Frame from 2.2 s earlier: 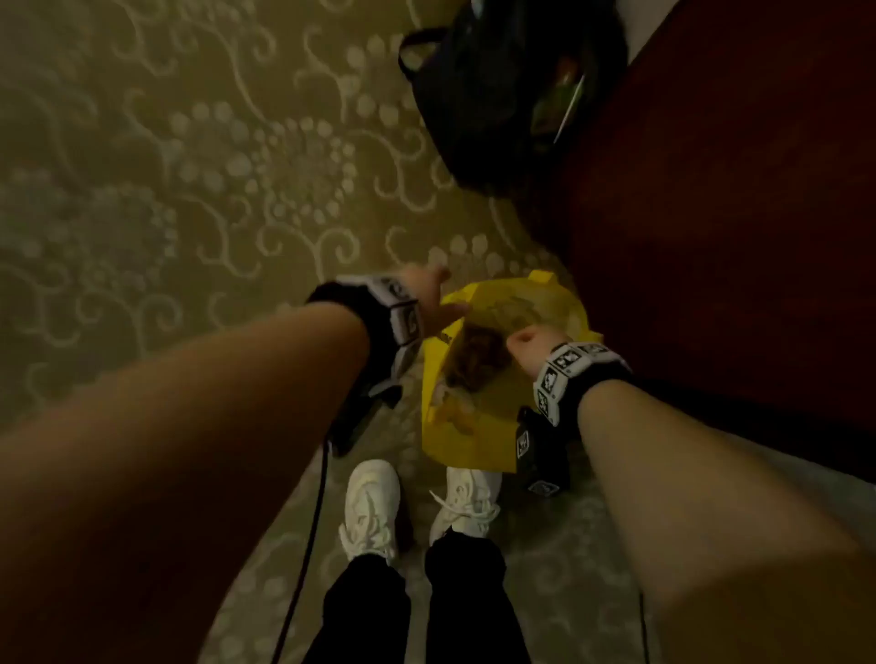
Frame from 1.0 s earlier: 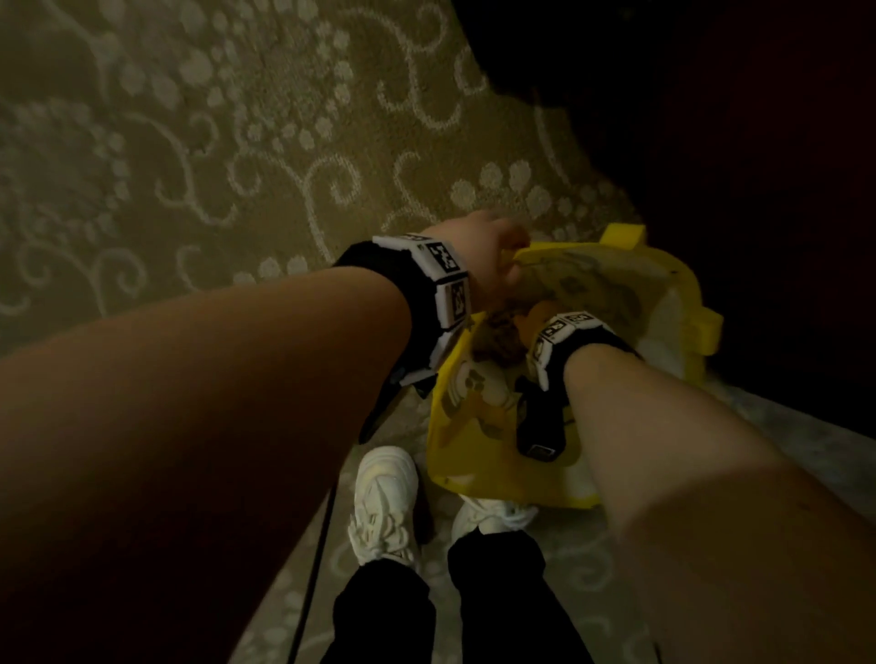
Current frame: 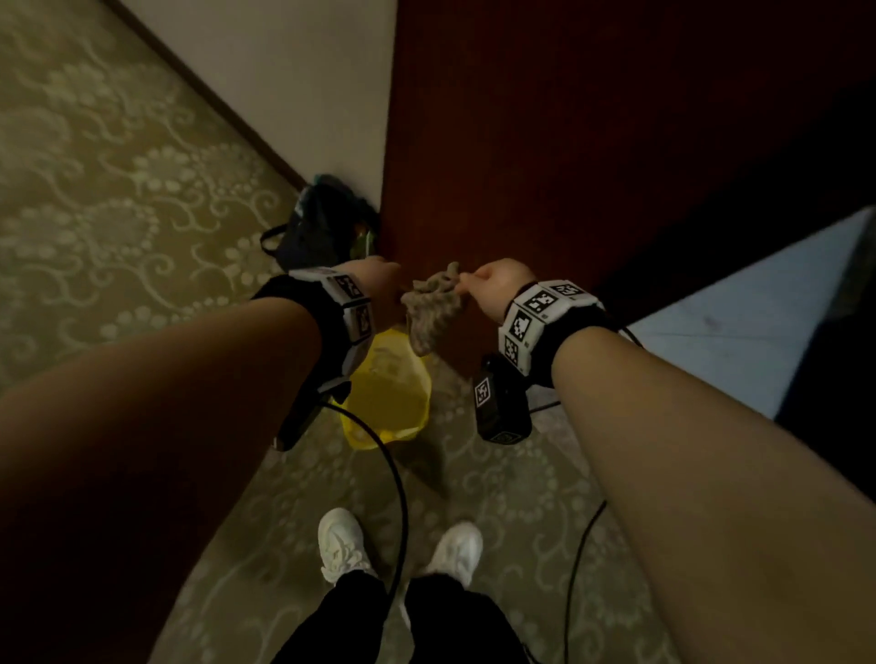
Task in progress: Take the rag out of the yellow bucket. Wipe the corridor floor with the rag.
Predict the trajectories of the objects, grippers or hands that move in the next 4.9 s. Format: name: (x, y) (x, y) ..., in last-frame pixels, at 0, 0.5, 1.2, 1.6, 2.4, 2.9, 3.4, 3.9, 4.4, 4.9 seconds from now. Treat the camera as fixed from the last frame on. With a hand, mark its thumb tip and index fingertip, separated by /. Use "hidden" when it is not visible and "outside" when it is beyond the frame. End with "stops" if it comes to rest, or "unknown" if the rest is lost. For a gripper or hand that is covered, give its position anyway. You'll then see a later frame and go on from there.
brown striped rag: (431, 307) (875, 484) outside outside outside (873, 252) (656, 341) (620, 347) (608, 337) (615, 316)
left hand: (404, 297)/(401, 291) (747, 463)/(719, 357) outside outside outside (845, 223)/(828, 227) (644, 314)/(636, 308) (617, 348)/(623, 334) (607, 346)/(604, 324) (612, 326)/(611, 300)
right hand: (461, 267)/(463, 286) outside outside outside outside outside (684, 349)/(678, 341) (629, 369)/(621, 346) (613, 361)/(610, 333) (620, 333)/(617, 308)

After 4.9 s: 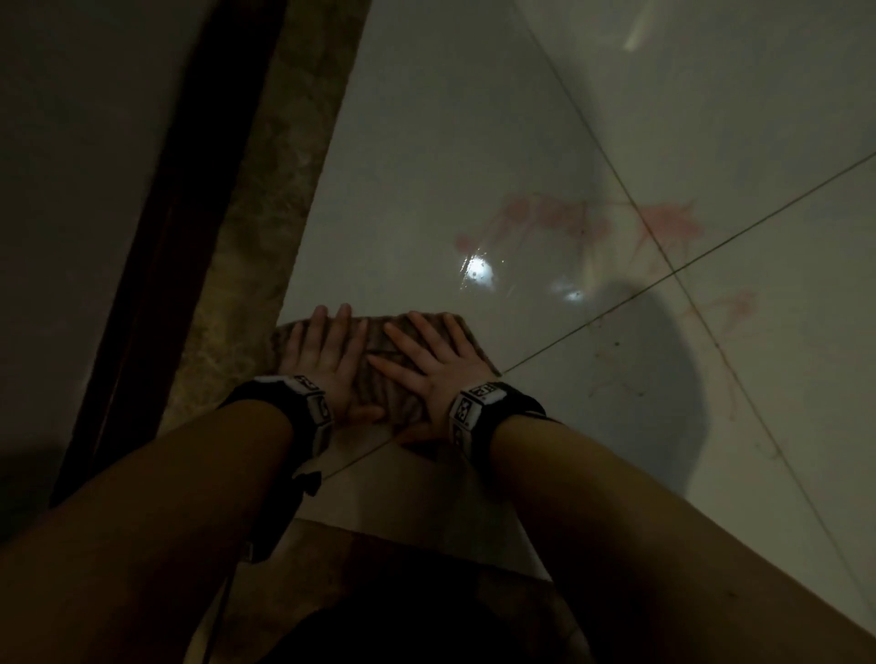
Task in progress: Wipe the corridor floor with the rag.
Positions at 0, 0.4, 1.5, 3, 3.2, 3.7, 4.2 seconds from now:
brown striped rag: (381, 370) (415, 306) (485, 231) (427, 474) (392, 481) (396, 482) (530, 448)
left hand: (382, 407)/(357, 315) (427, 344)/(394, 255) (486, 268)/(473, 179) (412, 520)/(415, 435) (385, 524)/(385, 444) (391, 534)/(392, 433) (527, 486)/(549, 400)
right hand: (398, 437)/(369, 351) (427, 361)/(408, 279) (481, 281)/(486, 204) (434, 543)/(428, 464) (392, 561)/(389, 470) (408, 534)/(397, 467) (508, 497)/(535, 435)

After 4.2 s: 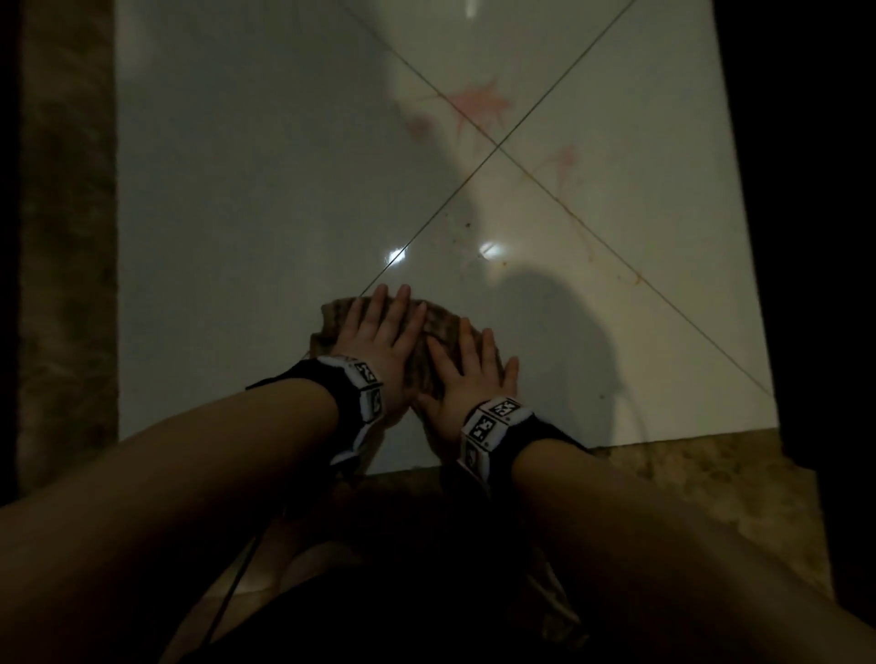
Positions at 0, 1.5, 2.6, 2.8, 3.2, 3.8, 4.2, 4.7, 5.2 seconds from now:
brown striped rag: (420, 345) (407, 116) (516, 298) (514, 342) (514, 361) (456, 375) (452, 377) (536, 332) (579, 235)
left hand: (428, 381)/(422, 295) (435, 154)/(374, 79) (527, 342)/(498, 244) (515, 397)/(479, 333) (503, 379)/(498, 318) (443, 403)/(439, 334) (429, 423)/(439, 334) (536, 369)/(530, 290) (585, 262)/(574, 196)
right hand: (412, 397)/(424, 334) (420, 147)/(411, 92) (538, 340)/(520, 278) (543, 395)/(528, 321) (550, 416)/(535, 358) (504, 424)/(461, 362) (503, 422)/(461, 363) (546, 378)/(553, 318) (578, 249)/(600, 220)

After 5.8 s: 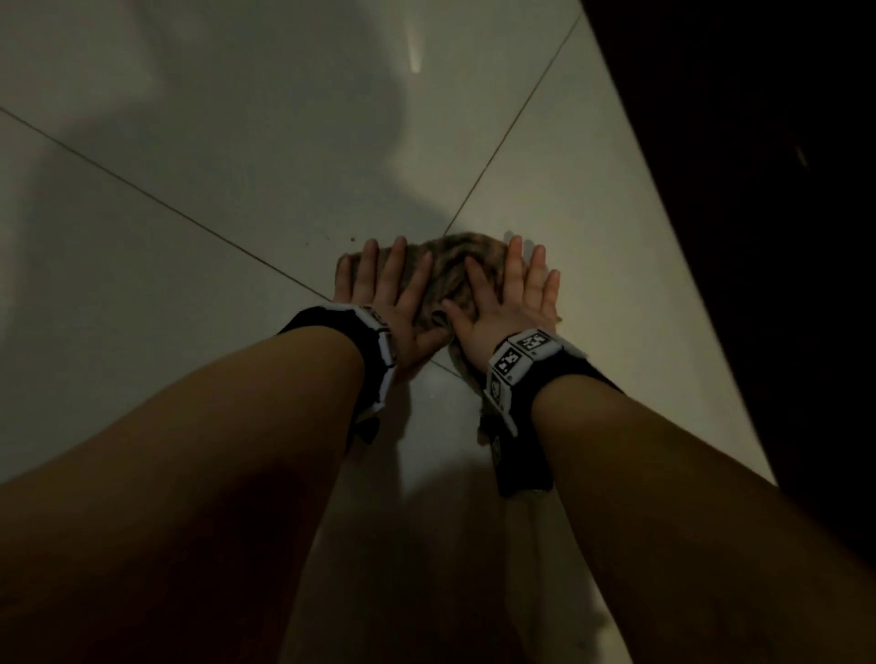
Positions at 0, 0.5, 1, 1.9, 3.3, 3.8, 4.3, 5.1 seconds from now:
brown striped rag: (446, 288) (397, 250) (386, 295) (324, 221) (365, 361) (294, 259) (238, 358) (436, 341)
left hand: (448, 327)/(426, 247) (401, 295)/(377, 212) (386, 346)/(351, 262) (338, 404)/(272, 288) (289, 431)/(260, 335) (283, 442)/(263, 338) (138, 450)/(116, 361) (393, 400)/(383, 318)
right hand: (443, 300)/(467, 252) (396, 269)/(417, 218) (391, 311)/(408, 258) (321, 275)/(292, 207) (376, 371)/(360, 344) (271, 296)/(291, 240) (217, 396)/(201, 360) (395, 404)/(378, 350)

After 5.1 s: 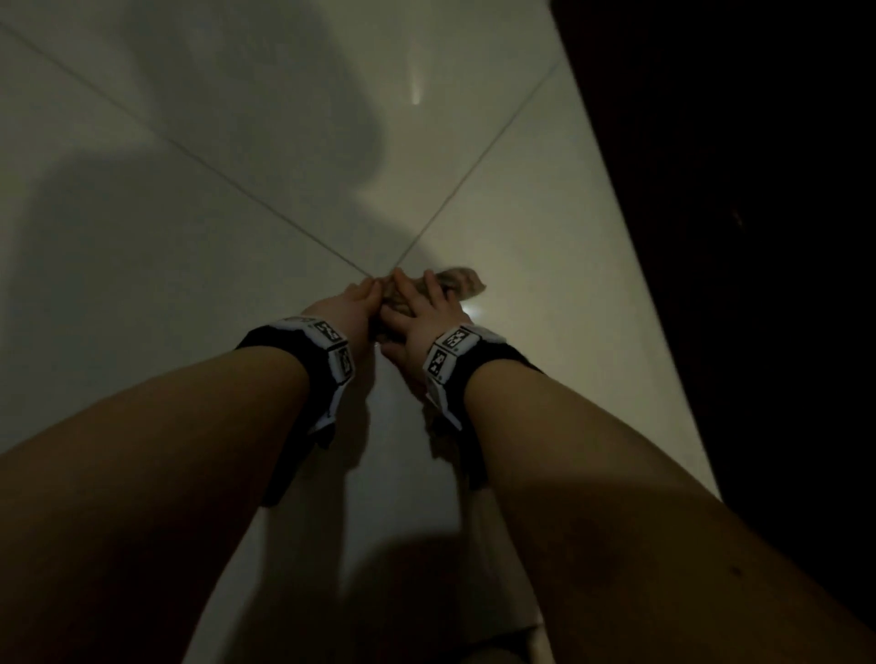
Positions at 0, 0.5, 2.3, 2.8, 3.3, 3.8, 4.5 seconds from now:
brown striped rag: (420, 294) (506, 267) (361, 662) (393, 582) (489, 543) (652, 414) (547, 270)
left hand: (379, 339)/(376, 272) (472, 304)/(478, 243) (344, 534)/(363, 428) (367, 543)/(368, 503) (431, 566)/(450, 529) (482, 471)/(506, 410) (415, 368)/(416, 322)
right hand: (380, 344)/(368, 301) (466, 306)/(460, 262) (356, 661)/(366, 606) (405, 594)/(397, 563) (506, 549)/(498, 524) (638, 444)/(664, 416) (543, 299)/(556, 261)

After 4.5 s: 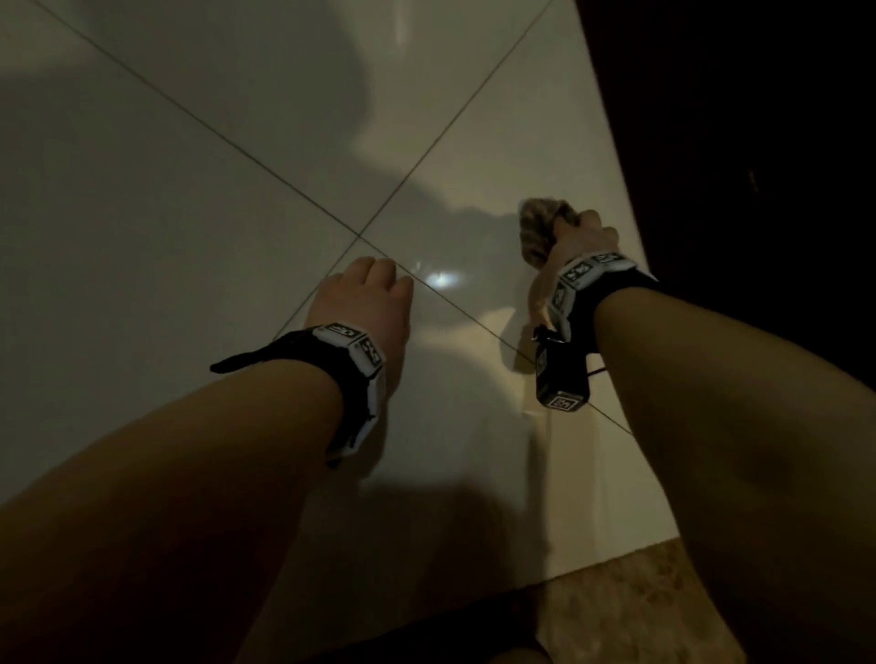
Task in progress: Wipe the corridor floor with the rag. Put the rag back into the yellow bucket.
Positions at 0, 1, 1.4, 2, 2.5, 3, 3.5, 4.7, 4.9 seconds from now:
brown striped rag: (547, 230) (404, 140) (366, 171) (64, 381) outside (9, 408) outside hidden hidden
left hand: (403, 329)/(405, 280) (261, 331)/(221, 252) (260, 337)/(222, 252) outside outside outside unknown
right hand: (542, 261)/(557, 220) (416, 147)/(419, 119) (378, 233)/(375, 181) (87, 398)/(100, 361) outside (28, 425)/(9, 370) outside unknown

